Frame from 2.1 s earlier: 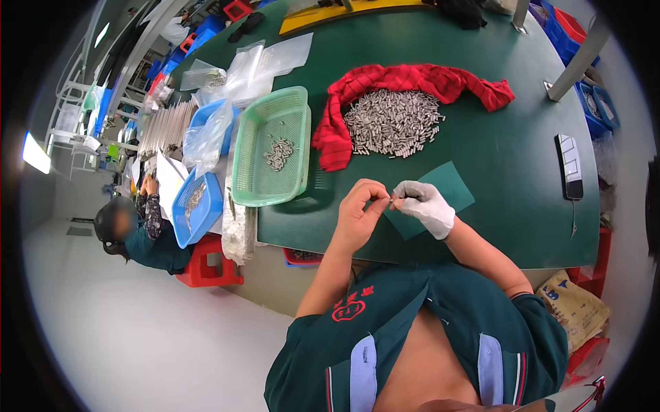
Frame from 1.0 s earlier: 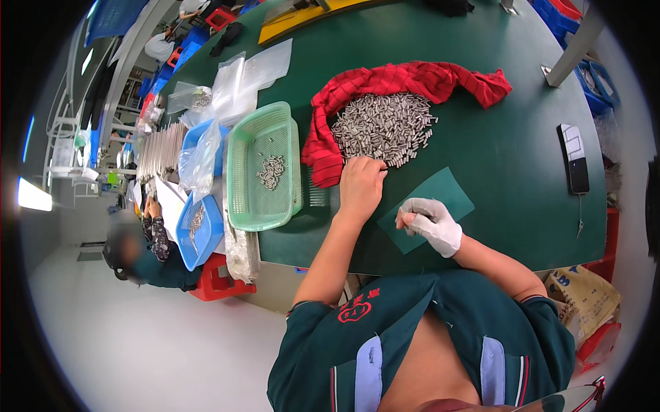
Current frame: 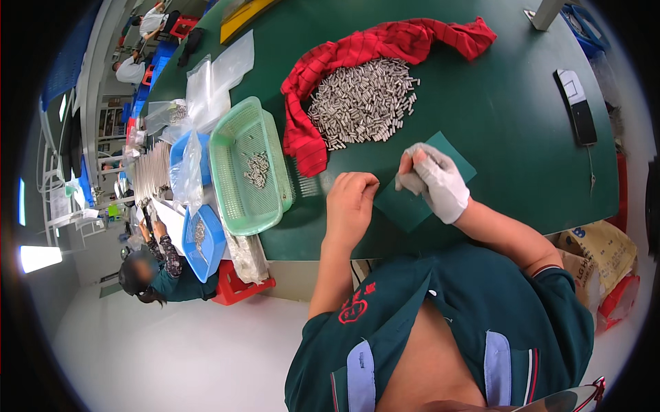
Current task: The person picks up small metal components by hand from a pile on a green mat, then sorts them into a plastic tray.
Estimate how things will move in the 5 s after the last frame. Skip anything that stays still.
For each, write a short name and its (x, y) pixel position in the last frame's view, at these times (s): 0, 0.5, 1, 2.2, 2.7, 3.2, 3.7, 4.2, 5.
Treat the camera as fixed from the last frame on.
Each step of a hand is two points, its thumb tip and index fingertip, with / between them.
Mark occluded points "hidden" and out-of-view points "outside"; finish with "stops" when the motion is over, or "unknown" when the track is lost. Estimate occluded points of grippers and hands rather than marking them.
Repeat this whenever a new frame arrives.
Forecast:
small metal pin: (377, 184) (393, 194) (394, 194) (395, 195) (395, 194) (374, 195) (382, 198) hidden hidden
left hand: (374, 186)/(372, 183) (389, 201)/(389, 191) (389, 199)/(389, 196) (390, 199)/(387, 197) (389, 199)/(391, 196) (369, 196)/(366, 196) (376, 200)/(371, 198) (268, 183)/(265, 183) (359, 150)/(355, 142)
right hand: (417, 148)/(404, 169) (418, 134)/(406, 159) (428, 131)/(423, 168) (420, 137)/(417, 174) (419, 146)/(419, 179) (388, 182)/(396, 189) (386, 199)/(383, 199) (397, 189)/(397, 190) (409, 189)/(408, 200)

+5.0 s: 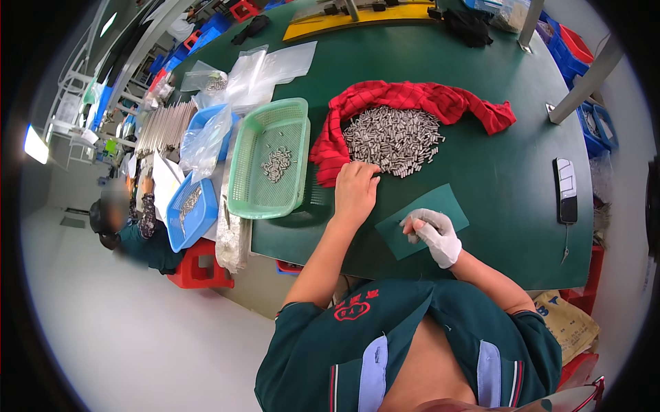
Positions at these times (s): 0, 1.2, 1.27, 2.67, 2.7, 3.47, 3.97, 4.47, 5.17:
small metal pin: hidden (389, 193) (389, 193) (393, 222) (393, 222) (393, 222) (393, 222) (393, 223) (382, 217)
left hand: (376, 179)/(375, 171) (355, 184)/(355, 177) (363, 190)/(363, 184) (386, 225)/(386, 222) (386, 225)/(386, 222) unknown
right hand: (413, 220)/(408, 230) (413, 223)/(406, 232) (413, 222)/(408, 234) (445, 172)/(432, 201) (444, 172)/(432, 201) (437, 173)/(426, 205) (435, 173)/(424, 205) (429, 180)/(423, 210) (425, 181)/(421, 210)

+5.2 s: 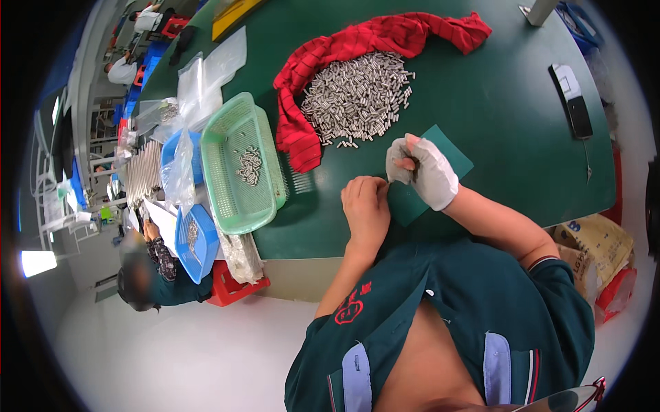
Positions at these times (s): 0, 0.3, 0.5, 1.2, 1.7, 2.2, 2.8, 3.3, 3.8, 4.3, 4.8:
small metal pin: (371, 187) (363, 187) (370, 193) (323, 181) hidden hidden hidden hidden hidden hidden hidden
small metal pin: hidden hidden hidden hidden hidden hidden (363, 174) (376, 178) (386, 185) stops
left hand: (381, 187)/(380, 185) (362, 188)/(359, 188) (367, 191)/(363, 191) (317, 184)/(314, 185) (337, 157)/(333, 152) (356, 152)/(355, 148) (360, 173)/(357, 170) (373, 181)/(370, 178) (381, 188)/(380, 186) stops
right hand: (406, 136)/(412, 168) (381, 184)/(382, 187) (378, 192)/(377, 192) (385, 187)/(384, 191) (384, 201)/(384, 201) (384, 200)/(385, 202) (393, 170)/(389, 177) (408, 148)/(400, 167) (423, 122)/(420, 161) (423, 120)/(417, 161) (416, 125)/(415, 165)

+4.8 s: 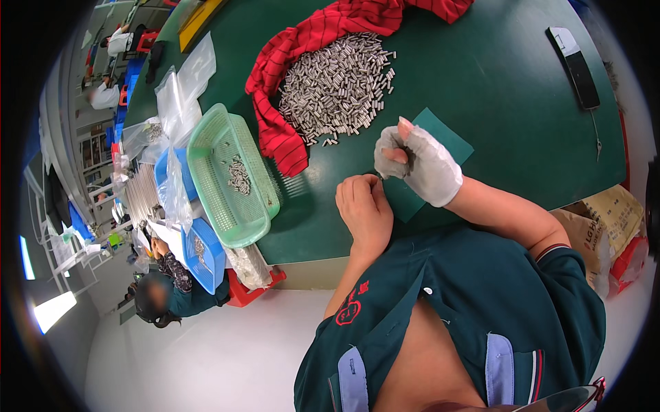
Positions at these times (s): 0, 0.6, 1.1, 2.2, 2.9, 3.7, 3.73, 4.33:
small metal pin: (381, 179) (372, 181) (363, 182) hidden hidden hidden hidden hidden
small metal pin: hidden hidden hidden hidden (335, 141) (382, 175) stops
left hand: (376, 183)/(375, 182) (378, 183)/(377, 182) (361, 184)/(357, 185) (265, 197)/(262, 197) (334, 145)/(331, 140) (378, 183)/(376, 180) stops
right hand: (400, 115)/(405, 159) (394, 135)/(403, 169) (378, 159)/(385, 172) (376, 188)/(373, 189) (374, 195)/(374, 197) (418, 106)/(407, 150) (416, 107)/(407, 151) (406, 112)/(405, 155)

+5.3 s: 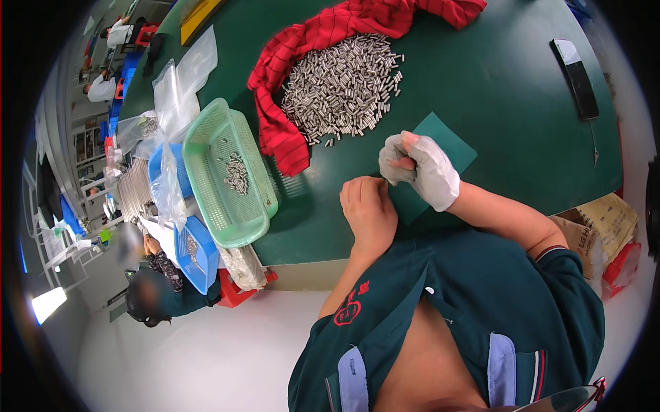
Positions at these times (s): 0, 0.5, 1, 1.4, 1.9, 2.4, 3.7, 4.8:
left hand: (381, 186)/(381, 184) (358, 193)/(352, 192) (365, 197)/(358, 196) (265, 202)/(262, 202) (327, 144)/(323, 138) (332, 150)/(329, 146) (381, 185)/(382, 179) unknown
right hand: (403, 133)/(409, 166) (373, 190)/(372, 189) (378, 196)/(373, 195) (383, 194)/(379, 195) (384, 192)/(379, 193) (383, 191)/(380, 194) (416, 122)/(399, 150) (427, 109)/(413, 157)

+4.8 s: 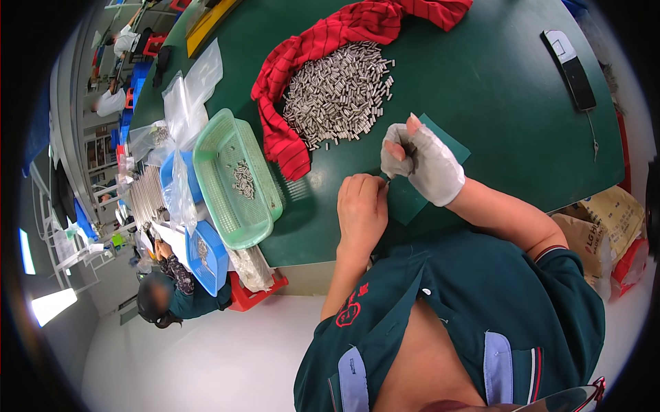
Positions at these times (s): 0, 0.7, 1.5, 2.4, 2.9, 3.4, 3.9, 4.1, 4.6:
small metal pin: hidden (389, 183) (375, 182) (368, 201) hidden hidden hidden hidden hidden
small metal pin: hidden hidden hidden hidden hidden hidden (346, 170) (349, 174) (384, 180)
right hand: (413, 110)/(404, 157) (400, 121)/(399, 165) (401, 119)/(406, 159) (373, 202)/(373, 199) (378, 190)/(380, 193) (376, 191)/(379, 194) (376, 184)/(379, 187) (377, 184)/(379, 186) (424, 114)/(396, 152)

